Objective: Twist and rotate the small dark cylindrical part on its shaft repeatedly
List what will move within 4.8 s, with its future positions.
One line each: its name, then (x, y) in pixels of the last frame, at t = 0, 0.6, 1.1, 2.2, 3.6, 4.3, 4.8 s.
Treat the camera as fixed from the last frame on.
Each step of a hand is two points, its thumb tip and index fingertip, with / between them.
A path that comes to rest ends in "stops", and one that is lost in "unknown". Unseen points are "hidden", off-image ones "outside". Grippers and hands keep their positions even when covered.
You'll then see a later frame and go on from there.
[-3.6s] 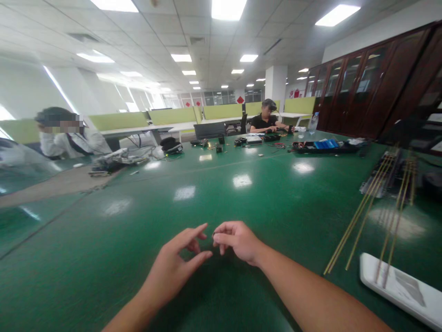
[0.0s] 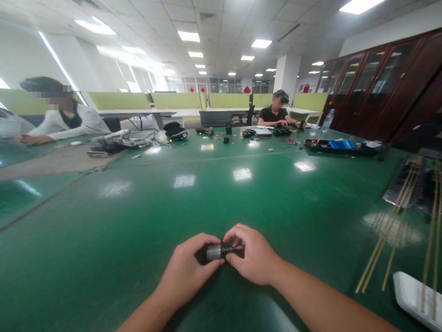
right hand: (232, 256)/(226, 245) (229, 258)/(225, 253) (227, 257)/(225, 255) (228, 255)/(226, 254) stops

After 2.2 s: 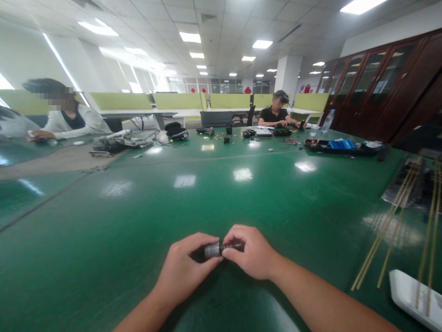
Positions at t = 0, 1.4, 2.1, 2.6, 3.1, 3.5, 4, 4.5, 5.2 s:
left hand: (219, 254)/(218, 245) (218, 253)/(216, 243) (218, 253)/(217, 242) (218, 253)/(216, 241) (218, 252)/(216, 240) (218, 252)/(216, 241) (217, 251)/(215, 241) (215, 251)/(214, 240) (214, 249)/(212, 237)
right hand: (226, 252)/(224, 251) (226, 250)/(225, 249) (225, 250)/(225, 248) (225, 250)/(225, 248) (226, 248)/(226, 247) (226, 249)/(227, 248) (226, 249)/(227, 248) (227, 247)/(228, 247) (227, 245)/(229, 243)

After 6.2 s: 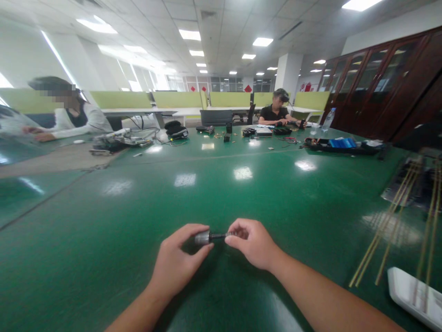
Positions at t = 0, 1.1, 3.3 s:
small metal cylindrical part with dark shaft: (205, 238) (198, 231) hidden
left hand: (210, 243)/(208, 231) (206, 235)/(199, 227) (216, 265)/(212, 231)
right hand: (227, 241)/(229, 239) (240, 213)/(239, 227) (227, 229)/(232, 235)

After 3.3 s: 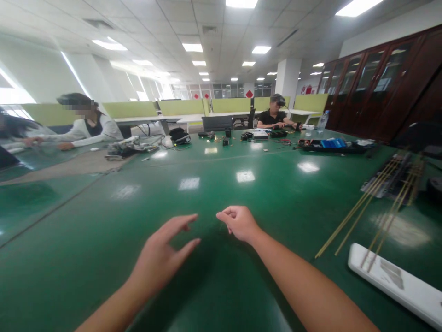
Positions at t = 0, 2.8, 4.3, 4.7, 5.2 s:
right hand: (217, 214)/(221, 220) (225, 217)/(229, 220) (221, 233)/(217, 226) stops

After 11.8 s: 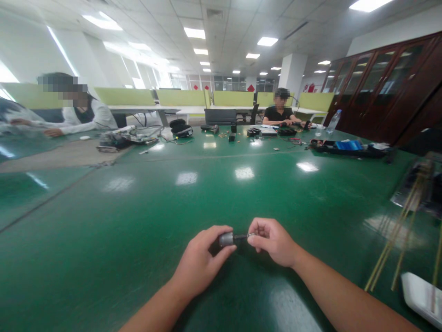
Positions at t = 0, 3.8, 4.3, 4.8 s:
small metal cylindrical part with dark shaft: (229, 239) hidden hidden (157, 272)
right hand: (247, 241)/(252, 240) (253, 239)/(247, 246) (252, 241)/(246, 246) (257, 237)/(245, 238)

